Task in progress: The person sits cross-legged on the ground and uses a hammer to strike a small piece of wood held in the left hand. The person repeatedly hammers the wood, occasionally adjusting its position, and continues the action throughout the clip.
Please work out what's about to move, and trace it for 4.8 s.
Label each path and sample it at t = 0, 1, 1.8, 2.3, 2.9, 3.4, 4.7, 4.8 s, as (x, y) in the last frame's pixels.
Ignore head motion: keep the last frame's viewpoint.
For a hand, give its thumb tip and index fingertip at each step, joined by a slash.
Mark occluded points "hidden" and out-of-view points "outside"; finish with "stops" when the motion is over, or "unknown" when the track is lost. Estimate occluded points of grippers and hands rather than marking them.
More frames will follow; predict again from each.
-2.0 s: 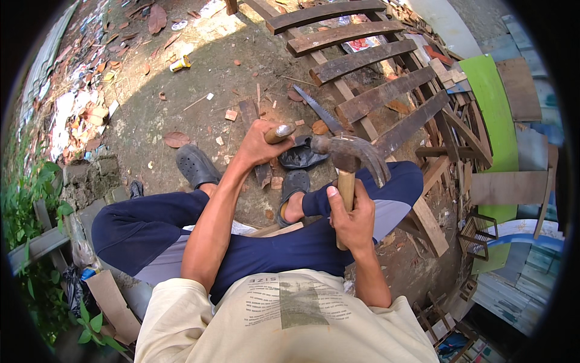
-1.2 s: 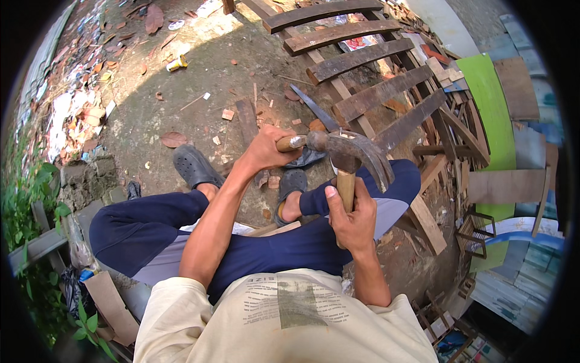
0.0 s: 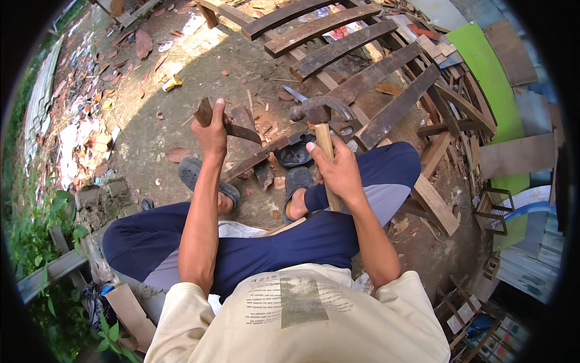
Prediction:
claw hammer with wooden handle: (324, 143) hidden hidden hidden hidden hidden (337, 152) (337, 152)
machete with wooden handle: (225, 126) (211, 130) (292, 147) (300, 123) (299, 115) (301, 112) (277, 126) (279, 122)
long dark notched wooden plank: (261, 156) (261, 156) (261, 156) (255, 160) (250, 158) (230, 156) (223, 158) (224, 158)
left hand: (220, 100)/(223, 113) (155, 134)/(179, 126) (293, 181)/(278, 162) (271, 156)/(264, 145) (260, 154)/(256, 149) (246, 154)/(234, 147) (247, 150)/(230, 146) (248, 150)/(231, 145)
right hand: (309, 147)/(317, 150) (321, 163)/(324, 159) (286, 146)/(283, 155) (308, 142)/(316, 142) (306, 134)/(316, 131) (309, 130)/(319, 128) (277, 138)/(284, 125) (276, 133)/(285, 121)

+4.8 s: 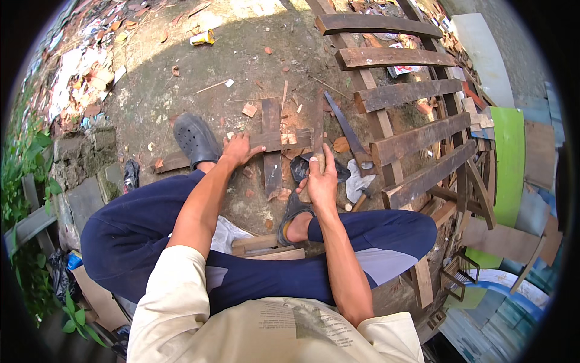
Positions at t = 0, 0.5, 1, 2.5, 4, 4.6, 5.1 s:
machete with wooden handle: (318, 145) (305, 152) (304, 156) (310, 153) (319, 153) (289, 167) (302, 160)
right hand: (312, 159)/(323, 145) (304, 166)/(312, 151) (300, 170)/(309, 158) (310, 164)/(316, 154) (305, 175)/(315, 163) (292, 177)/(295, 167) (304, 173)/(308, 163)

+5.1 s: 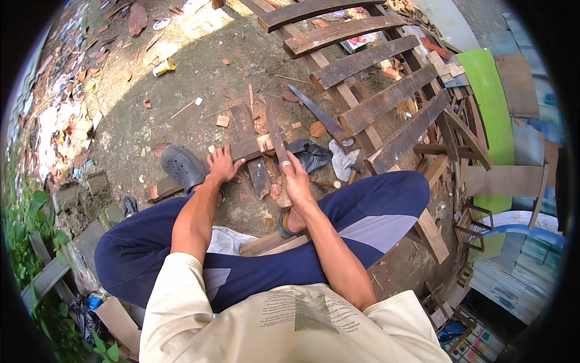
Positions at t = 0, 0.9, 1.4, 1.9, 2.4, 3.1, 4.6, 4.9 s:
machete with wooden handle: (280, 151) (318, 151) (305, 148) (310, 154) (307, 158) (285, 160) (281, 165) (281, 168)
long dark notched wooden plank: (219, 159) (225, 162) (221, 164) (225, 168) (226, 177) (217, 167) hidden (218, 163)
left hand: (245, 161)/(228, 144) (267, 158)/(264, 146) (250, 156)/(233, 142) (247, 170)/(225, 151) (253, 176)/(234, 163) (244, 167)/(230, 145) unknown
right hand: (285, 162)/(287, 152) (321, 179)/(327, 163) (307, 174)/(313, 155) (309, 175)/(317, 158) (308, 178)/(316, 159) (292, 178)/(296, 164) stops

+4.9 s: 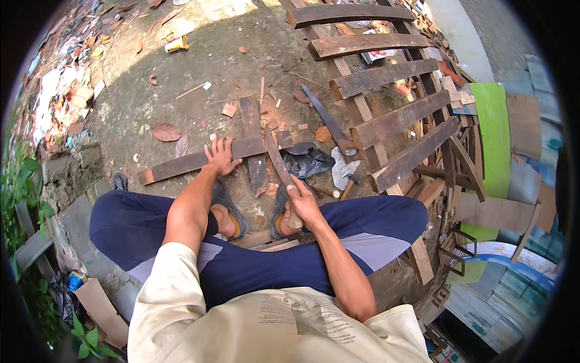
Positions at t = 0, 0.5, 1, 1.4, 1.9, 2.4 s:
machete with wooden handle: (282, 171) (284, 172) (291, 158) (292, 155) (296, 146) (275, 158)
right hand: (293, 184)/(295, 171) (295, 183)/(292, 175) (302, 172)/(296, 163) (293, 172)/(294, 161) (290, 166)/(293, 154) (279, 167)/(281, 159)

